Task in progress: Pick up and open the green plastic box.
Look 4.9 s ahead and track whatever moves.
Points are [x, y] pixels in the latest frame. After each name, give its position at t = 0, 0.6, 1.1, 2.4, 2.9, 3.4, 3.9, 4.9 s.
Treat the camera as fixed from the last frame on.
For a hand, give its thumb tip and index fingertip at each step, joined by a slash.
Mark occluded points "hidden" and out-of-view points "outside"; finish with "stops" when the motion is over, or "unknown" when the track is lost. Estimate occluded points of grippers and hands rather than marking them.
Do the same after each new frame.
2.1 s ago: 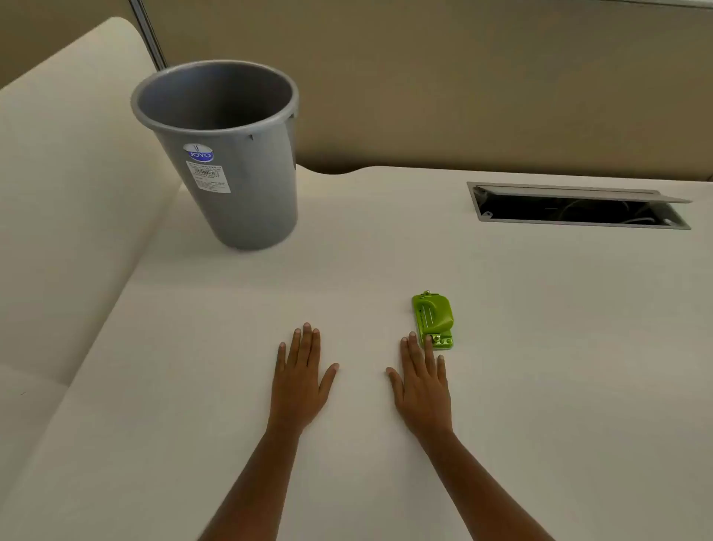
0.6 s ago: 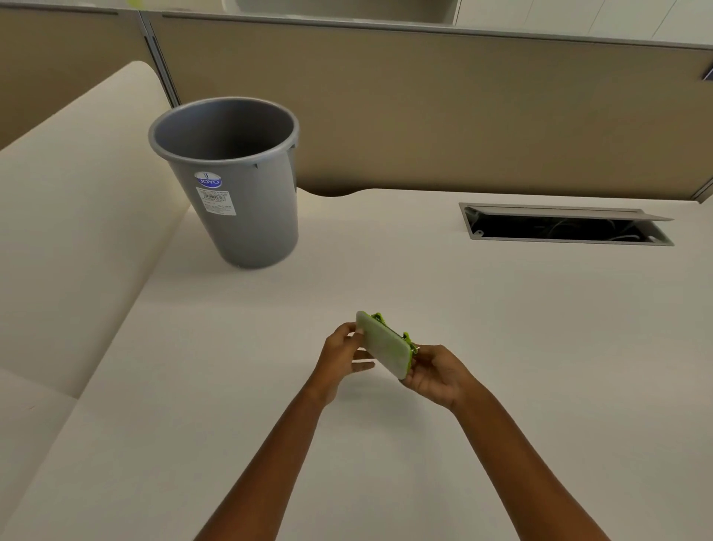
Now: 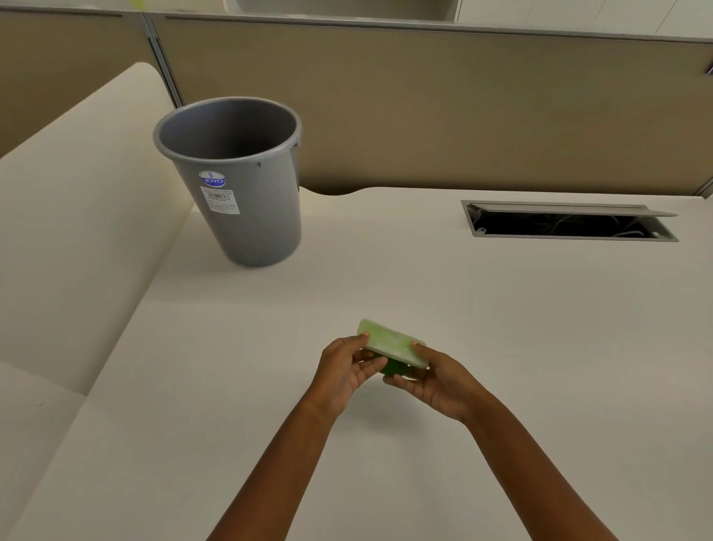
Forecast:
green plastic hole punch: [393, 361] [377, 348] [371, 347] [378, 355] [380, 356] [362, 333] [366, 326] [371, 306]
left hand: [370, 335]/[373, 341] [349, 321]/[382, 327] [343, 313]/[382, 314] [353, 315]/[399, 320] [353, 317]/[395, 322] [323, 307]/[357, 295] [321, 303]/[362, 294] [323, 289]/[369, 282]
right hand: [406, 346]/[394, 351] [380, 363]/[374, 331] [375, 336]/[377, 301] [388, 310]/[379, 328] [389, 312]/[379, 330] [386, 341]/[373, 348] [397, 340]/[385, 342] [375, 344]/[371, 336]

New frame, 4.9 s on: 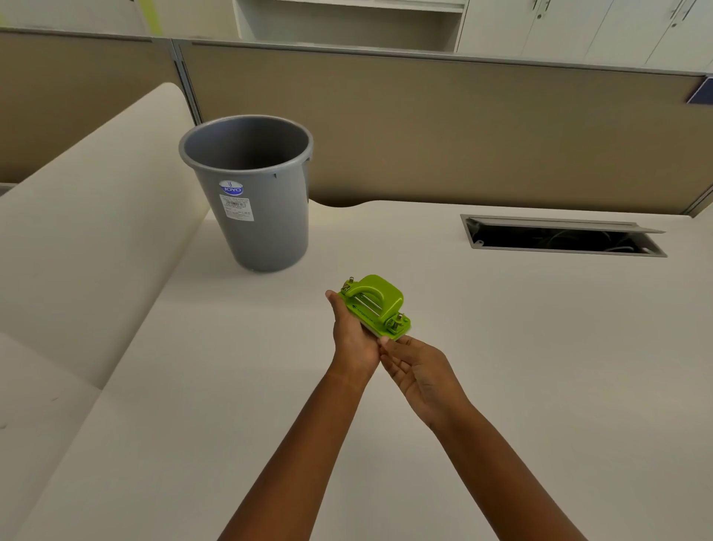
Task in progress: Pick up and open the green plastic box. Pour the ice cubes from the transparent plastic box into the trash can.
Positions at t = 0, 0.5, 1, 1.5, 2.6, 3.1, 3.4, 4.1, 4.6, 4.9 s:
green plastic hole punch: [375, 306] [375, 316] [384, 337] [385, 332] [432, 324] [437, 361] stops
transparent plastic tray: hidden hidden hidden [379, 369] [371, 338] [371, 334] [371, 332] [361, 307] [338, 230] [313, 176]
left hand: [331, 290]/[374, 284] [333, 296]/[380, 291] [346, 305]/[381, 299] [346, 307]/[383, 300] [339, 304]/[376, 302] [338, 299]/[376, 298] [339, 298]/[380, 299] [326, 280]/[363, 275] [274, 208]/[258, 209] [240, 146]/[183, 127]
right hand: [379, 339]/[375, 331] [373, 362]/[371, 338] [387, 316]/[385, 313] [396, 316]/[390, 315] [448, 323]/[443, 324] [451, 351]/[445, 348] [447, 354]/[446, 351] [381, 318]/[370, 315] [359, 243]/[346, 241] [333, 186]/[325, 187]

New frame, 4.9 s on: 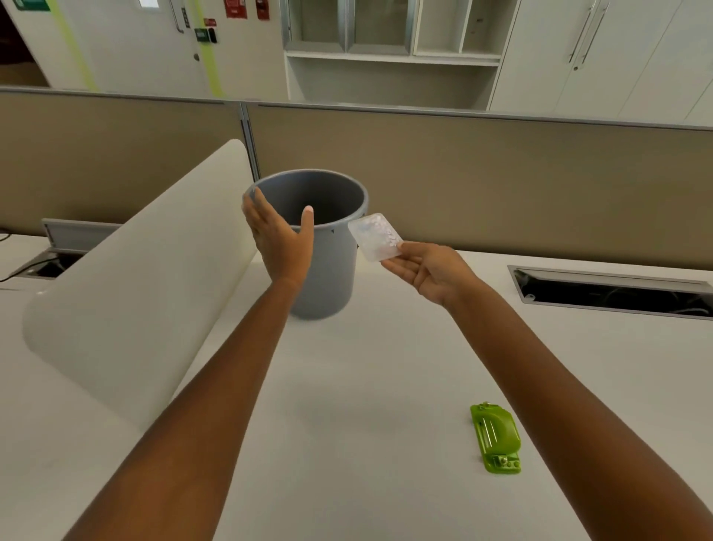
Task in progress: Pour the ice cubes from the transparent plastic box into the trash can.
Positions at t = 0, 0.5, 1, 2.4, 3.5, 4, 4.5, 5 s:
transparent plastic tray: [375, 236] [339, 199] [311, 215] [342, 167] [325, 204] [324, 201] [329, 193] [326, 201]
left hand: [305, 205]/[253, 187] [282, 200]/[249, 185] [279, 205]/[251, 191] [278, 206]/[263, 200] stops
right hand: [395, 247]/[386, 247] [350, 207]/[352, 208] [336, 201]/[326, 200] [339, 196]/[343, 181] [331, 200]/[331, 191] [339, 197]/[339, 187] [348, 198]/[352, 188] [353, 190]/[347, 184]

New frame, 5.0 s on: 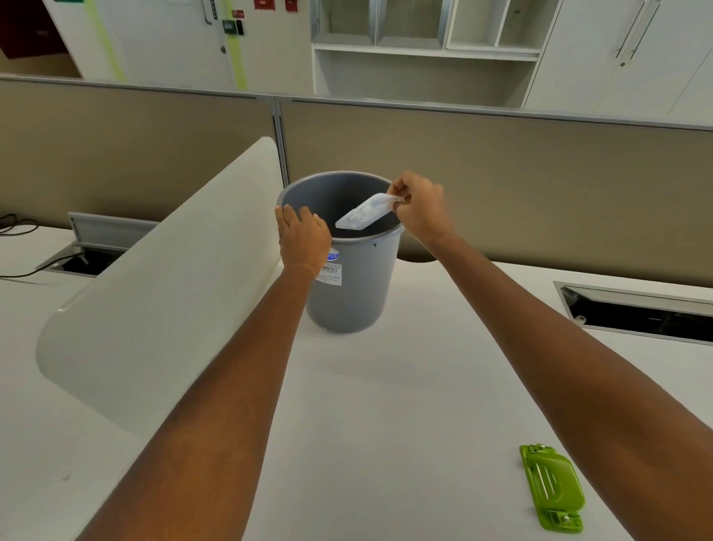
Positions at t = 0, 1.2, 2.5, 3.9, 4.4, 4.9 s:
transparent plastic tray: [369, 211] [382, 207] [430, 262] [484, 317] [408, 197] [382, 211]
left hand: [312, 215]/[301, 210] [313, 215]/[301, 210] [412, 262]/[408, 257] [368, 287]/[357, 266] [354, 231]/[290, 204] [359, 231]/[289, 205]
right hand: [400, 199]/[393, 192] [401, 227]/[402, 216] [448, 281]/[450, 268] [498, 337]/[498, 322] [423, 218]/[426, 202] [404, 203]/[394, 199]

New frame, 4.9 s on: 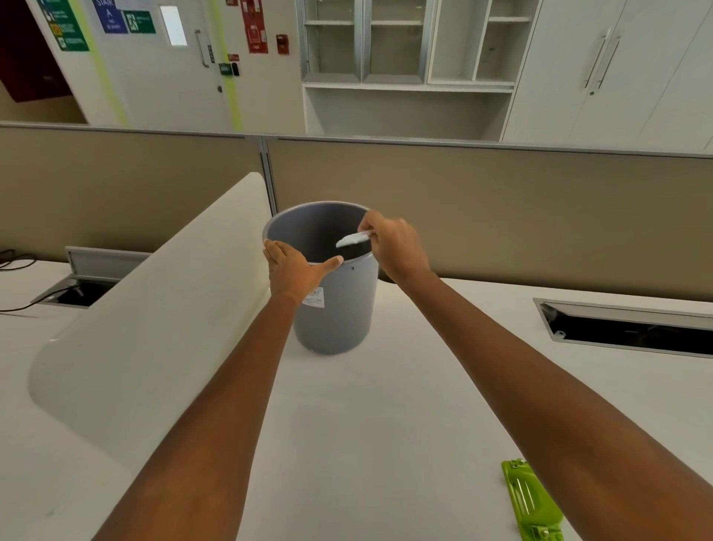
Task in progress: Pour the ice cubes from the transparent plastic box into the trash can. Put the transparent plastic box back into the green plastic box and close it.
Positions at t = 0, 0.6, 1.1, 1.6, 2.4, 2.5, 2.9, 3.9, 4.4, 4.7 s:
green plastic hole punch: [531, 503] [531, 503] [531, 503] [531, 503] [532, 503] [532, 503] [492, 467] [472, 480] [472, 477] [477, 485]
transparent plastic tray: [355, 239] [390, 227] [416, 283] [431, 372] [459, 477] [456, 477] [453, 476] hidden hidden hidden
left hand: [337, 257]/[272, 235] [337, 258]/[274, 234] [338, 268]/[299, 245] [393, 348]/[429, 367] [437, 455]/[475, 460] [434, 456]/[471, 460] [436, 457]/[465, 450] [442, 450]/[484, 461] [452, 449]/[488, 456] [455, 450]/[494, 467]
right hand: [375, 231]/[366, 227] [407, 241]/[412, 229] [440, 287]/[441, 277] [457, 361]/[452, 350] [541, 488]/[542, 485] [540, 490]/[540, 492] [503, 454]/[497, 449] [481, 463]/[475, 459] [480, 463]/[470, 457] [491, 439]/[482, 461]

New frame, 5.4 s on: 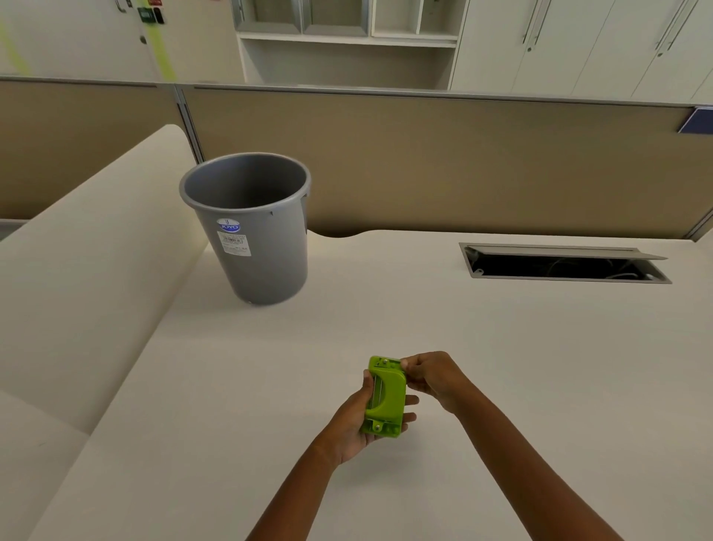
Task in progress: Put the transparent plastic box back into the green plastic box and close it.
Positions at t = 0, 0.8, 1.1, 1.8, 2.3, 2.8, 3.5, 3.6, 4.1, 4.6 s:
green plastic hole punch: [385, 397] [384, 383] [379, 386] [367, 376] [372, 376] [402, 369] [400, 375] [401, 377] [425, 383] [429, 389]
left hand: [363, 373]/[402, 385] [360, 365]/[391, 368] [353, 366]/[384, 367] [345, 359]/[373, 354] [350, 355]/[376, 352] [383, 387]/[397, 382] [382, 401]/[388, 392] [383, 401]/[388, 394] [373, 396]/[367, 371] [363, 402]/[348, 369]
right hand: [401, 366]/[398, 370] [404, 388]/[393, 386] [392, 383]/[390, 387] [393, 396]/[380, 390] [396, 382]/[387, 370] [411, 357]/[409, 367] [407, 368]/[407, 378] [408, 370]/[408, 380] [431, 374]/[435, 382] [437, 382]/[449, 395]

